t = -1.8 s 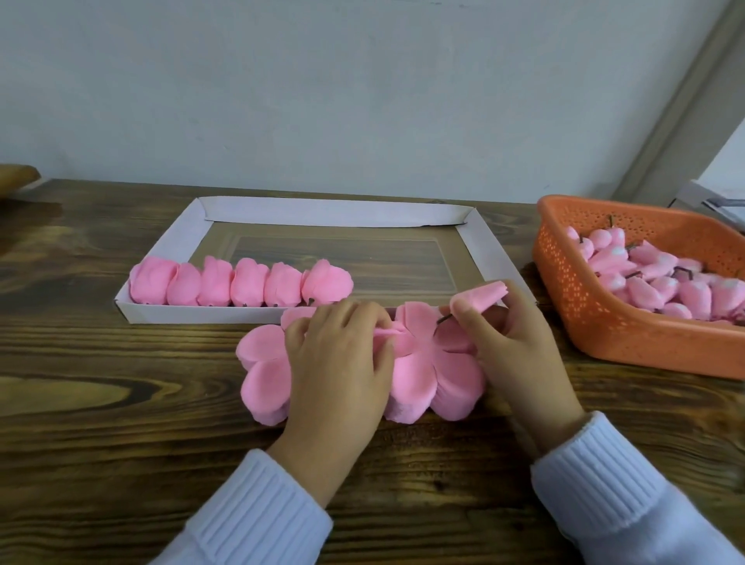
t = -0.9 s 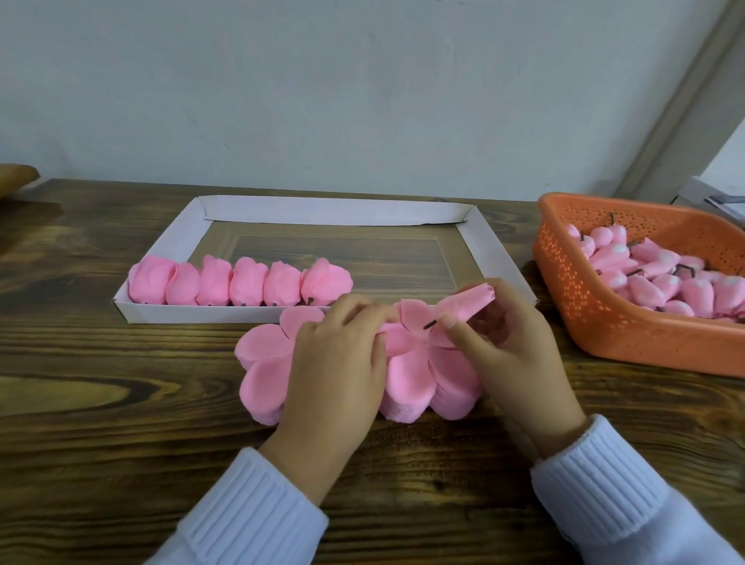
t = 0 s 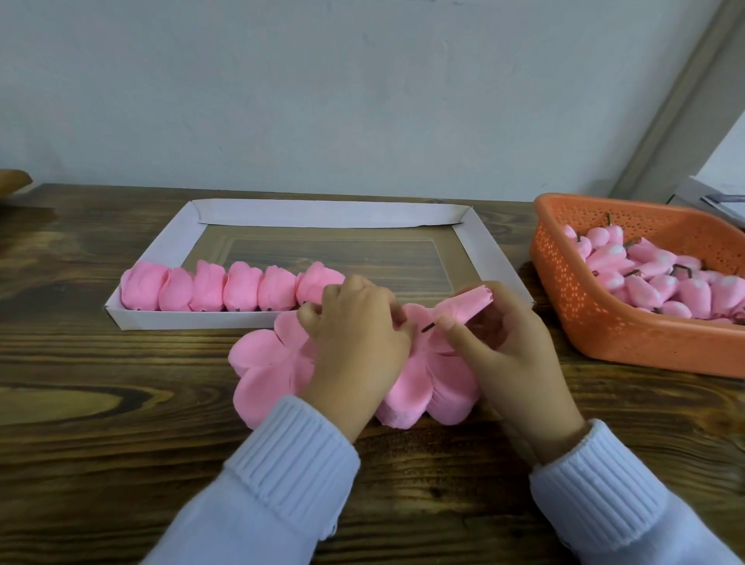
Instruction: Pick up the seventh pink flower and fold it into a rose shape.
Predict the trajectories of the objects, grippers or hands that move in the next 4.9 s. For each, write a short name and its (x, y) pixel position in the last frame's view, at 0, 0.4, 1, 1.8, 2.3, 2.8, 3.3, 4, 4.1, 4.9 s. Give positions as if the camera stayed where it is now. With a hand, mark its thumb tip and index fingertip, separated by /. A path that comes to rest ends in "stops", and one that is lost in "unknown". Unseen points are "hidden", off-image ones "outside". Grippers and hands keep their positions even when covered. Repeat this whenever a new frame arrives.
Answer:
pink rose bud with stem: (462, 306) (504, 289) (476, 308) (463, 315) (482, 308) (453, 323) (473, 307) (414, 335) (425, 333) (433, 353)
pink five-petal sheet: (427, 352) (431, 338) (408, 336) (411, 340) (405, 329) (407, 328) (445, 321) (412, 334) (425, 333) (433, 353)
left hand: (414, 310)/(403, 317) (420, 298)/(416, 301) (417, 298)/(395, 306) (410, 296)/(392, 323) (377, 283)/(378, 294) (383, 277)/(384, 296) (418, 277)/(431, 246) (472, 326)/(461, 308) (482, 335)/(465, 312) (475, 369)/(460, 282)
right hand: (435, 317)/(444, 309) (476, 293)/(485, 284) (449, 320)/(455, 299) (437, 329)/(443, 304) (450, 315)/(467, 291) (421, 340)/(435, 307) (453, 319)/(455, 297) (423, 348)/(384, 339) (422, 344)/(378, 324) (448, 329)/(434, 320)

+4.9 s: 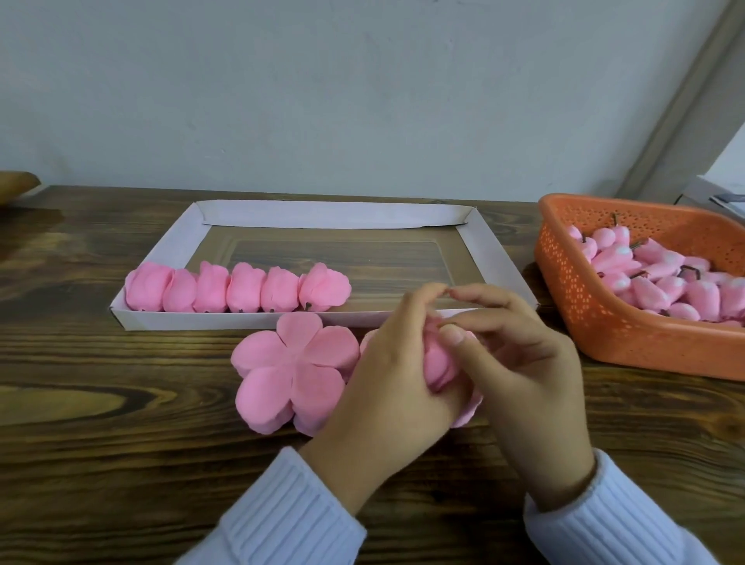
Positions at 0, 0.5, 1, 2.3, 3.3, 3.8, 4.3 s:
pink rose bud with stem: (435, 356) (436, 362) (447, 341) (509, 322) (508, 322) (512, 316) (491, 321)
pink five-petal sheet: (435, 356) (436, 362) (447, 341) (509, 322) (508, 322) (512, 316) (491, 321)
pink five-petal sheet: (296, 360) (296, 360) (296, 360) (296, 360) (292, 359) (298, 333) (310, 288)
left hand: (478, 372)/(462, 284) (477, 367)/(468, 273) (484, 365)/(439, 253) (254, 339)/(262, 338) (260, 337)/(263, 342) (283, 312)/(285, 296) (285, 271)/(305, 263)
right hand: (450, 332)/(436, 323) (448, 335)/(430, 341) (435, 347)/(423, 299) (459, 328)/(461, 315) (460, 330)/(460, 321) (468, 311)/(469, 307) (466, 307)/(463, 316)

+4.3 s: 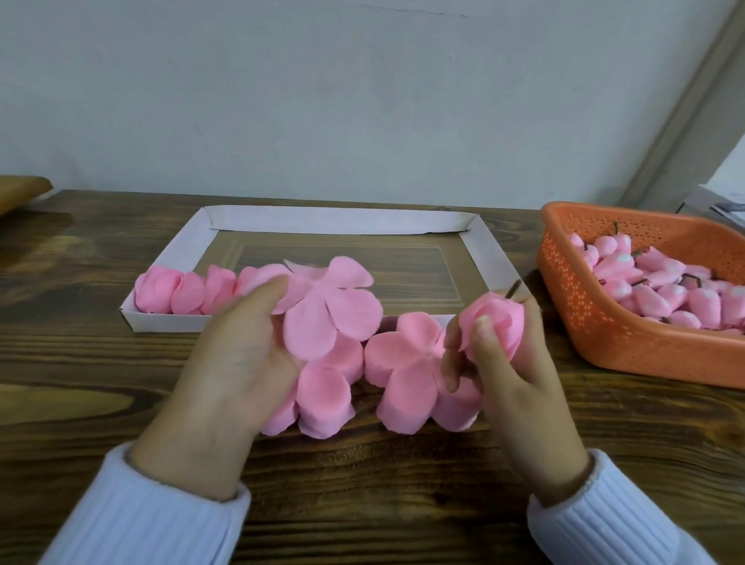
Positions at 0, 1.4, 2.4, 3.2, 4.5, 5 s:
pink rose bud with stem: (492, 326) (442, 353) (457, 347) (430, 371) (430, 364) (447, 333)
pink five-petal sheet: (492, 326) (442, 353) hidden hidden hidden hidden
pink five-petal sheet: (319, 292) (419, 304) (451, 338) (429, 370) (429, 363) (445, 335)
left hand: (291, 275)/(311, 268) (398, 307)/(398, 312) (426, 315)/(408, 283) (438, 344)/(421, 266) (465, 387)/(410, 258) (457, 387)/(442, 282)
right hand: (468, 312)/(465, 321) (409, 353)/(402, 347) (413, 345)/(426, 342) (423, 337)/(433, 336) (458, 345)/(431, 318) (476, 313)/(433, 317)

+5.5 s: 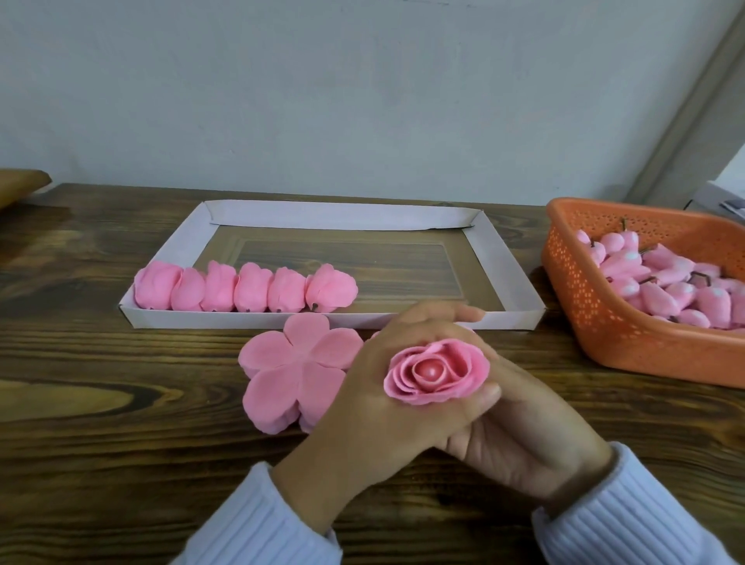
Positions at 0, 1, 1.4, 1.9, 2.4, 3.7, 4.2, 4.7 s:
pink rose bud with stem: (434, 372) (424, 364) (425, 364) (422, 349) hidden hidden hidden hidden
pink five-petal sheet: (436, 373) (426, 365) (428, 366) (423, 350) hidden hidden hidden hidden
left hand: (488, 393)/(489, 351) (493, 389)/(474, 339) (495, 387)/(481, 347) (488, 376)/(471, 328) unknown
right hand: (439, 349)/(384, 338) (432, 358)/(379, 334) (424, 357)/(372, 339) (427, 352)/(372, 333) unknown

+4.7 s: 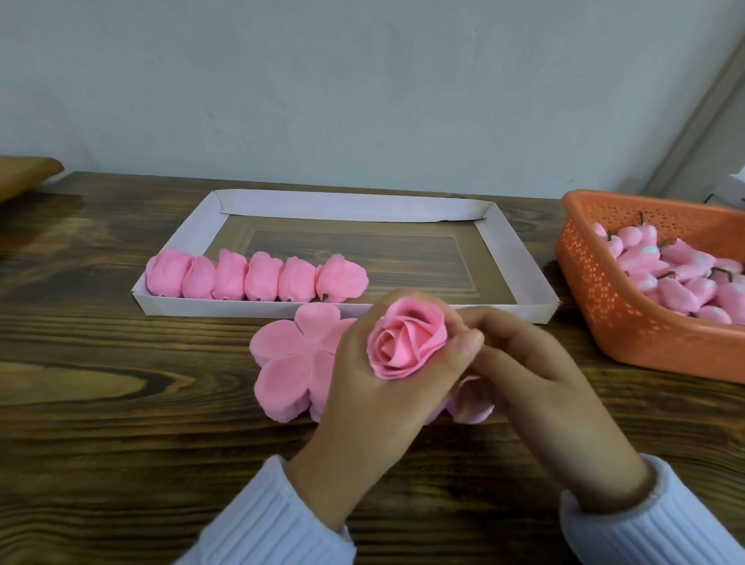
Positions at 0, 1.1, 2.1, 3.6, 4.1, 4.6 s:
pink rose bud with stem: hidden (449, 354) (416, 340) (423, 357) (434, 356) (425, 352)
pink five-petal sheet: hidden (462, 353) (419, 340) (423, 357) (434, 357) (425, 353)

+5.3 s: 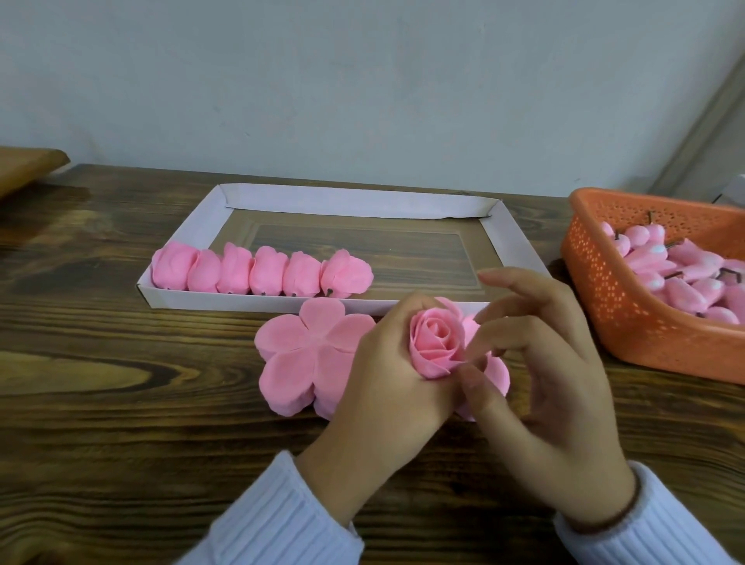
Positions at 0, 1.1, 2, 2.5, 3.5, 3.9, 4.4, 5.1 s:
pink rose bud with stem: (436, 341) (439, 333) (438, 334) (434, 333) (420, 347) (420, 353) (422, 358) (409, 348)
pink five-petal sheet: (439, 343) (453, 342) (439, 336) (435, 335) (419, 348) (421, 353) (423, 358) (409, 348)
left hand: (490, 360)/(468, 335) (450, 335)/(464, 348) (490, 349)/(491, 324) (492, 342)/(477, 304) (496, 347)/(494, 350) (508, 355)/(500, 369) (506, 356)/(500, 371) (490, 348)/(464, 378)
right hand: (470, 355)/(464, 348) (499, 343)/(486, 368) (505, 308)/(468, 296) (449, 349)/(397, 313) (435, 345)/(383, 327) (437, 350)/(384, 340) (436, 353)/(382, 330) (434, 382)/(396, 325)

